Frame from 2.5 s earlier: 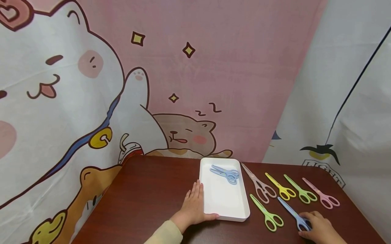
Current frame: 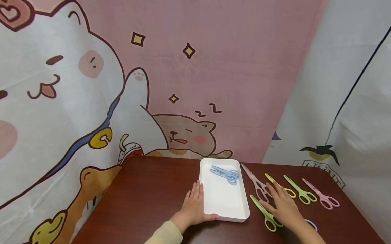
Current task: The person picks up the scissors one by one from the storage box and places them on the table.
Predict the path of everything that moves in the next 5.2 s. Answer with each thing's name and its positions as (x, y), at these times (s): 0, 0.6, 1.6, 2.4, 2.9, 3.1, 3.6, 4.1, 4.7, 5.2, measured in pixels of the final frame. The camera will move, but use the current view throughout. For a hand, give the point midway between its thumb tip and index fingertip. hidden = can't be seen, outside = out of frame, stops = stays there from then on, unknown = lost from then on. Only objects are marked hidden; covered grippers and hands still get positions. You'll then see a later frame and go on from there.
right hand: (268, 193) (255, 185) (239, 180) (228, 173) (226, 172) (226, 172) (230, 177) (230, 179) (230, 174) (231, 172)

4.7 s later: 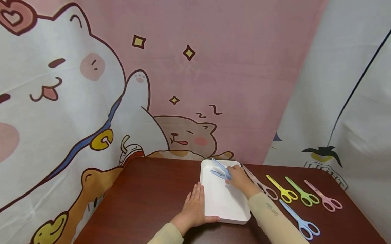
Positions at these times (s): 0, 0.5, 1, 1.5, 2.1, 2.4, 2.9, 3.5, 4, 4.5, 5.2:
large light blue scissors: (225, 171) (225, 169) (229, 168) (233, 168) (241, 170) (242, 172) (247, 174) (253, 178) (261, 181) (272, 182) (288, 189)
right hand: (231, 175) (232, 174) (235, 174) (240, 175) (248, 178) (250, 179) (254, 182) (261, 185) (269, 189) (279, 192) (295, 199)

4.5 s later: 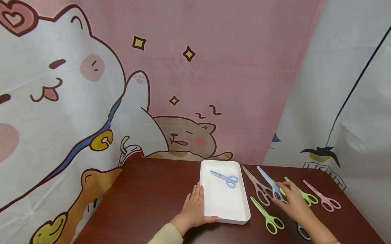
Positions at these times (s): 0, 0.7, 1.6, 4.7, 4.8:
large light blue scissors: (271, 182) (287, 189) (307, 201) hidden (326, 226)
right hand: (278, 192) (294, 199) (317, 216) unknown

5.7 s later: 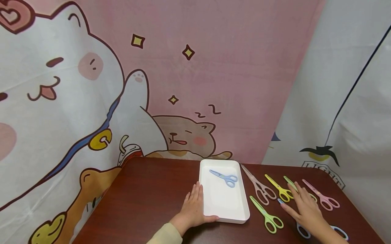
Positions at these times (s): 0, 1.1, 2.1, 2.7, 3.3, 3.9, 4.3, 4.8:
right hand: (291, 194) (253, 183) (231, 176) (225, 173) (224, 175) (228, 182) stops

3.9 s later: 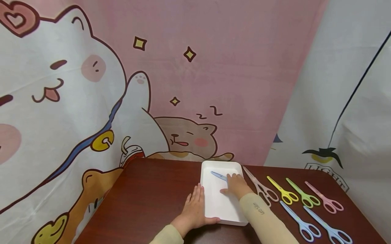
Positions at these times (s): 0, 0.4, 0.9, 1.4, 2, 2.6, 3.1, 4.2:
small light blue scissors: (225, 178) (225, 179) (225, 181) (224, 176) (228, 170) (233, 173) (240, 175) (263, 185)
right hand: (230, 184) (230, 186) (231, 186) (229, 181) (233, 177) (239, 181) (246, 184) (269, 194)

